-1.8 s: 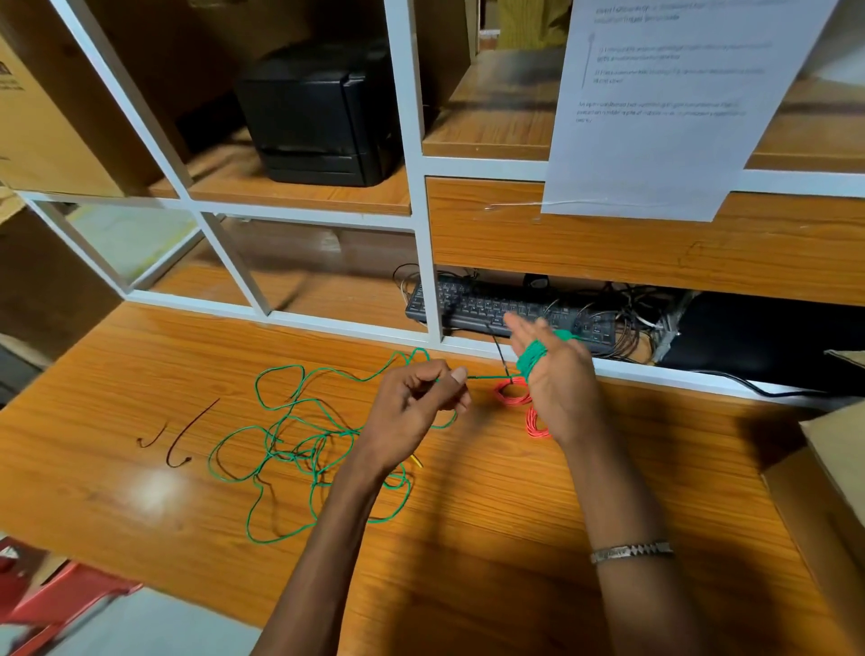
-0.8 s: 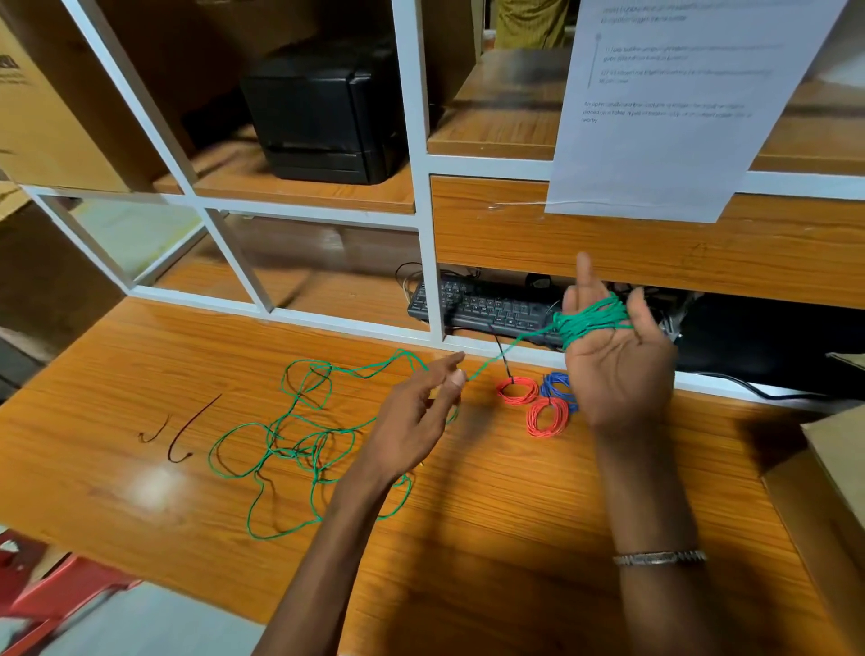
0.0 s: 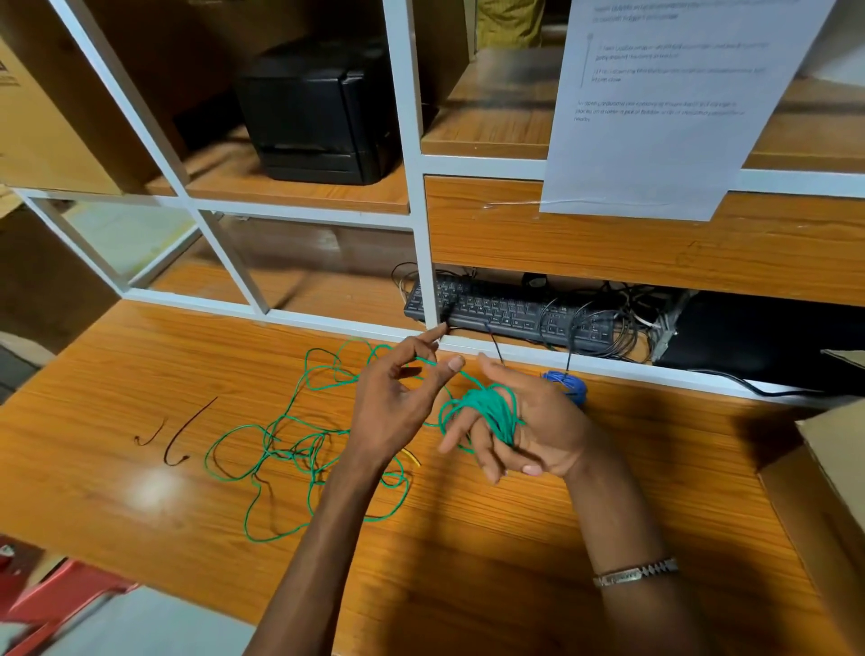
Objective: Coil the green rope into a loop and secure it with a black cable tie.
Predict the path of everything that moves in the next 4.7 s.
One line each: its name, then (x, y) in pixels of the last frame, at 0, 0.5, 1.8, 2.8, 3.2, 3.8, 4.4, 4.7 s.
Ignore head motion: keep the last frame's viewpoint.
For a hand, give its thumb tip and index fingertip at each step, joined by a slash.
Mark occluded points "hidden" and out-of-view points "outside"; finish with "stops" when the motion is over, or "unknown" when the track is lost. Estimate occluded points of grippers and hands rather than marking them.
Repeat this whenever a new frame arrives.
green rope: (487, 410) (576, 317) (531, 357) (545, 349) (458, 429) (546, 339) (470, 414) (475, 410)
left hand: (457, 356)/(440, 368) (475, 376)/(476, 380) (447, 362)/(443, 371) (431, 364)/(410, 396) (436, 354)/(413, 379) (472, 380)/(445, 411) (469, 365)/(430, 387) (469, 370)/(460, 371)
right hand: (477, 358)/(443, 450) (600, 290)/(554, 263) (547, 316)/(511, 316) (572, 311)/(523, 308) (437, 363)/(422, 470) (576, 303)/(527, 293) (455, 352)/(425, 449) (462, 353)/(423, 364)

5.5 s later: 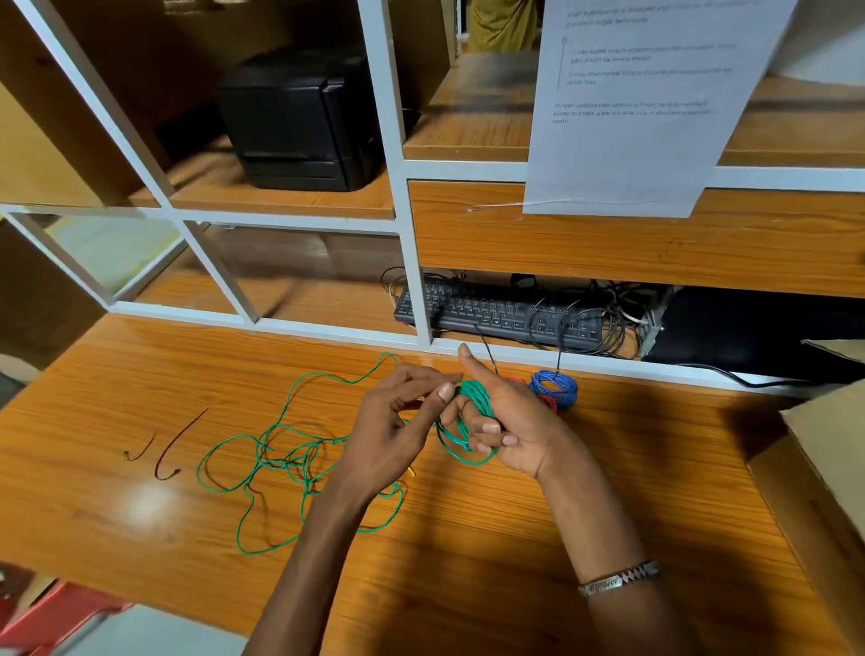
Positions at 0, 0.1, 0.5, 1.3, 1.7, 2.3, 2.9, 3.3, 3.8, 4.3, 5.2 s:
green rope: (470, 413) (473, 401) (492, 391) (472, 410) (459, 424) (484, 428) (481, 428) (473, 426) (399, 448) (344, 440) (236, 395)
left hand: (446, 390)/(456, 373) (442, 392)/(444, 363) (486, 442)/(488, 420) (460, 398)/(459, 401) (457, 392)/(450, 392) (459, 406)/(490, 400) (464, 410)/(478, 390) (461, 395)/(476, 385) (378, 418)/(396, 415) (320, 412)/(340, 407) (218, 377)/(225, 362)
right hand: (462, 348)/(441, 419) (476, 337)/(449, 401) (521, 324)/(491, 352) (457, 357)/(416, 390) (439, 360)/(396, 395) (465, 359)/(442, 436) (459, 357)/(412, 420) (443, 358)/(428, 406) (390, 411)/(348, 439) (316, 399)/(300, 421) (214, 403)/(242, 364)

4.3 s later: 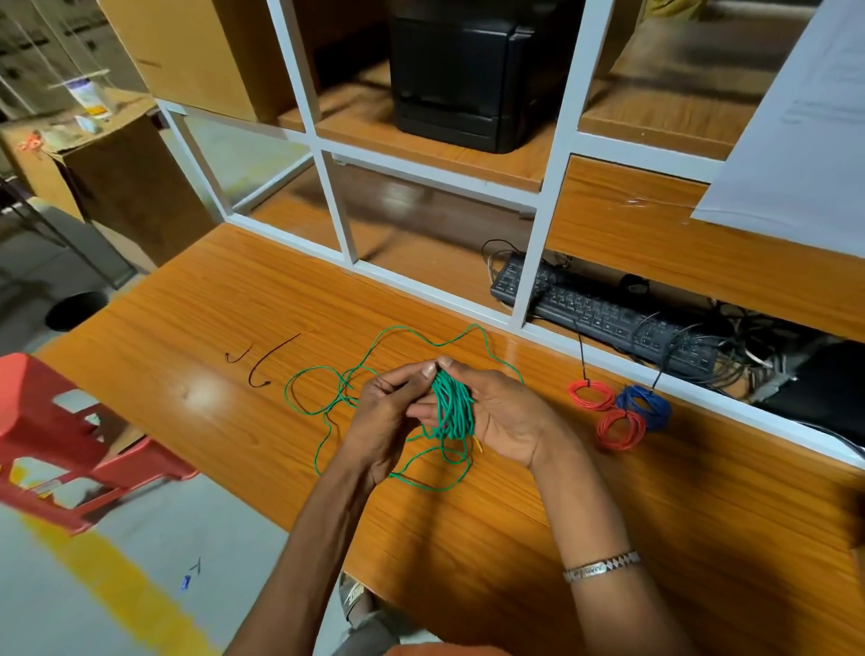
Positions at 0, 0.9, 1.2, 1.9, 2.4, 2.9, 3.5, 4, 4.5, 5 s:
green rope: (453, 406) (353, 333) (321, 339) (194, 368) (176, 371) (237, 360) (319, 307) (315, 303) (320, 288) (331, 290)
long black cable tie: (266, 356) (266, 356) (266, 356) (266, 356) (263, 369) (302, 323) (322, 340) (305, 332) (311, 300) (320, 275)
left hand: (436, 372)/(450, 372) (341, 312)/(349, 299) (307, 316)/(329, 310) (172, 351)/(192, 344) (149, 355)/(167, 347) (216, 340)/(234, 334) (300, 287)/(315, 281) (296, 285)/(312, 275) (305, 282)/(319, 270) (315, 287)/(321, 270)
right hand: (439, 360)/(416, 376) (334, 335)/(359, 304) (332, 331)/(336, 304) (269, 344)/(276, 342) (267, 366)/(270, 364) (296, 327)/(298, 327) (327, 342)/(318, 351) (311, 314)/(315, 336) (318, 298)/(307, 310) (324, 298)/(314, 305)

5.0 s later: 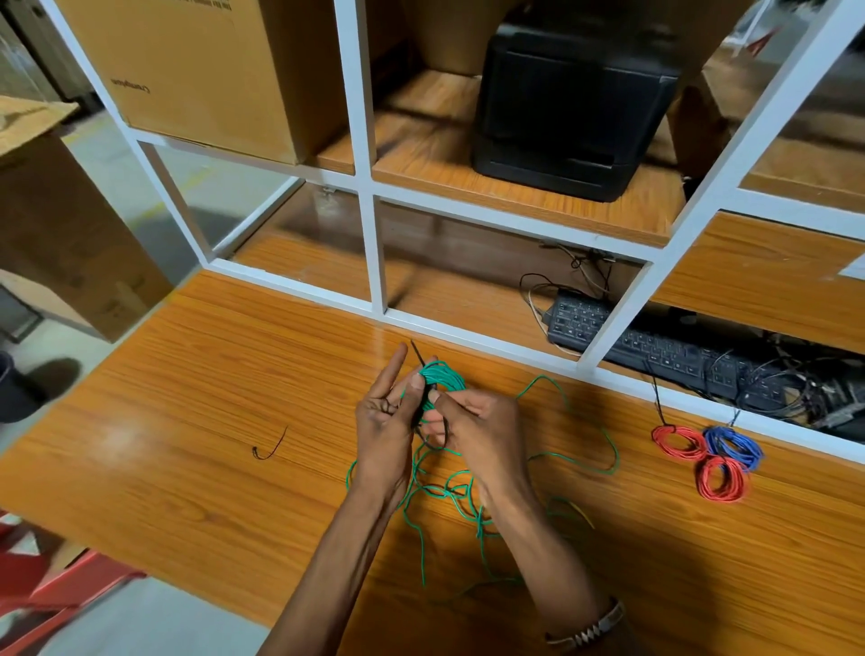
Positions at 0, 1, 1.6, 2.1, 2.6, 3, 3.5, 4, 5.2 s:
green rope: (441, 381) (428, 399) (448, 395) (449, 397) (458, 405) (458, 404) (464, 417) (464, 424) (618, 460)
long black cable tie: (422, 363) (429, 363) (460, 356) (458, 361) (462, 360) (461, 355) (487, 346) (506, 343) (606, 398)
left hand: (421, 380)/(413, 353) (416, 375)/(419, 358) (437, 371)/(443, 352) (441, 372)/(446, 354) (447, 379)/(455, 357) (446, 378)/(455, 358) (455, 384)/(467, 369) (459, 394)/(470, 383) (604, 432)/(609, 419)
right hand: (435, 393)/(427, 405) (459, 362)/(456, 373) (470, 364)/(457, 380) (464, 371)/(453, 388) (467, 362)/(476, 377) (465, 352)/(465, 349) (509, 300)/(509, 299) (540, 296)/(537, 297) (663, 346)/(658, 345)

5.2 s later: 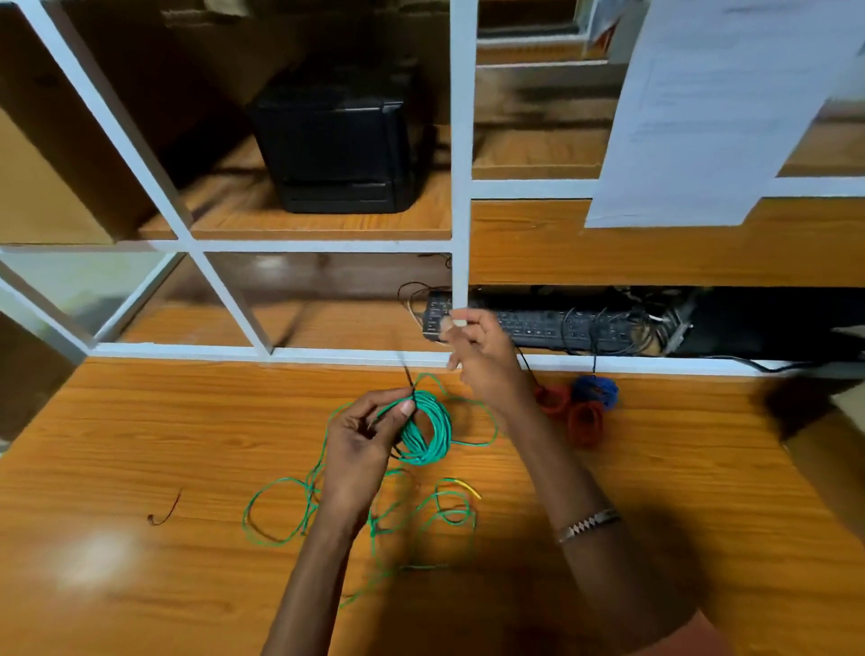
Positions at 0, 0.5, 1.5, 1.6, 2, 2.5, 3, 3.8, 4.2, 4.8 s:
green rope: (424, 429) (586, 458) (574, 450) (585, 443) (585, 443) (576, 442) (567, 442) stops
green rope with yellow tip: (378, 500) (378, 500) (378, 500) (378, 500) (378, 500) (378, 500) (362, 496) (387, 496) (367, 491) (335, 461)
long black cable tie: (408, 379) (493, 407) (505, 417) (506, 418) (526, 399) (529, 385) stops
left hand: (409, 408)/(411, 396) (509, 423)/(522, 424) (526, 446)/(495, 425) (527, 444)/(491, 426) (499, 472)/(499, 471) (476, 498)/(477, 503) (441, 551)/(424, 548) (459, 432)/(482, 428) (456, 431)/(468, 441) (458, 417)/(458, 427)
right hand: (446, 323)/(448, 322) (559, 448)/(552, 429) (539, 439)/(531, 427) (549, 434)/(545, 424) (561, 437)/(570, 435) (529, 444)/(524, 443) (461, 499)/(456, 485) (502, 455)/(473, 445) (470, 424)/(452, 415) (449, 384)/(433, 372)

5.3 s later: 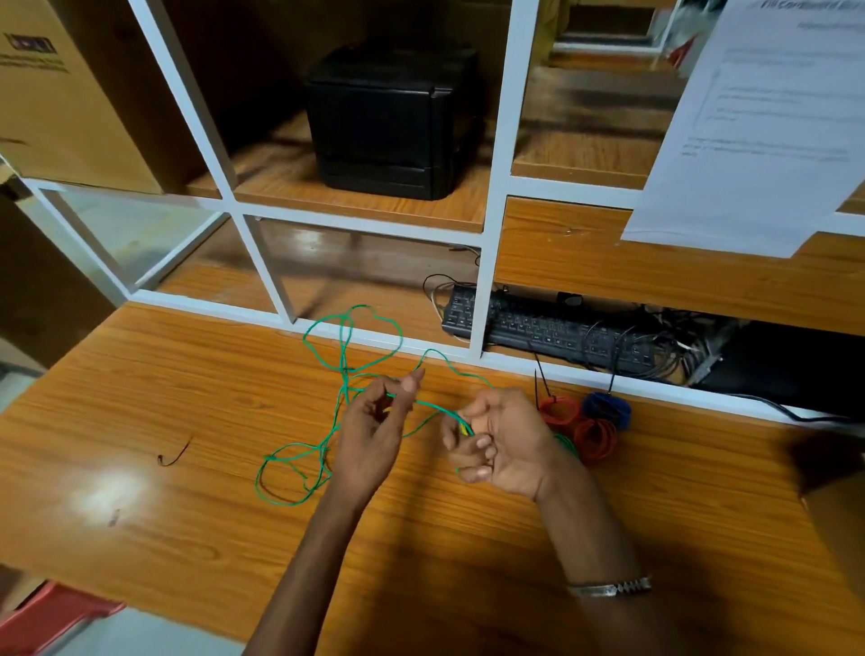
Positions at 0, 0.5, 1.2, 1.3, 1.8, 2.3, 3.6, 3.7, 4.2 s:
green rope with yellow tip: (338, 406) (338, 439) (338, 434) (332, 429) (392, 403) (411, 407) (351, 447) (349, 445) (335, 467)
left hand: (417, 379)/(416, 400) (423, 384)/(425, 419) (424, 383)/(408, 366) (394, 375)/(379, 354) (370, 381)/(395, 388) (355, 382)/(362, 387) (445, 393)/(462, 418) (452, 400)/(460, 424) (421, 388)/(430, 364)
right hand: (457, 415)/(443, 444) (508, 319)/(476, 300) (434, 402)/(431, 436) (426, 393)/(427, 463) (510, 337)/(521, 385) (562, 350)/(560, 346) (530, 336)/(527, 323) (532, 346)/(519, 321) (460, 417)/(451, 422)

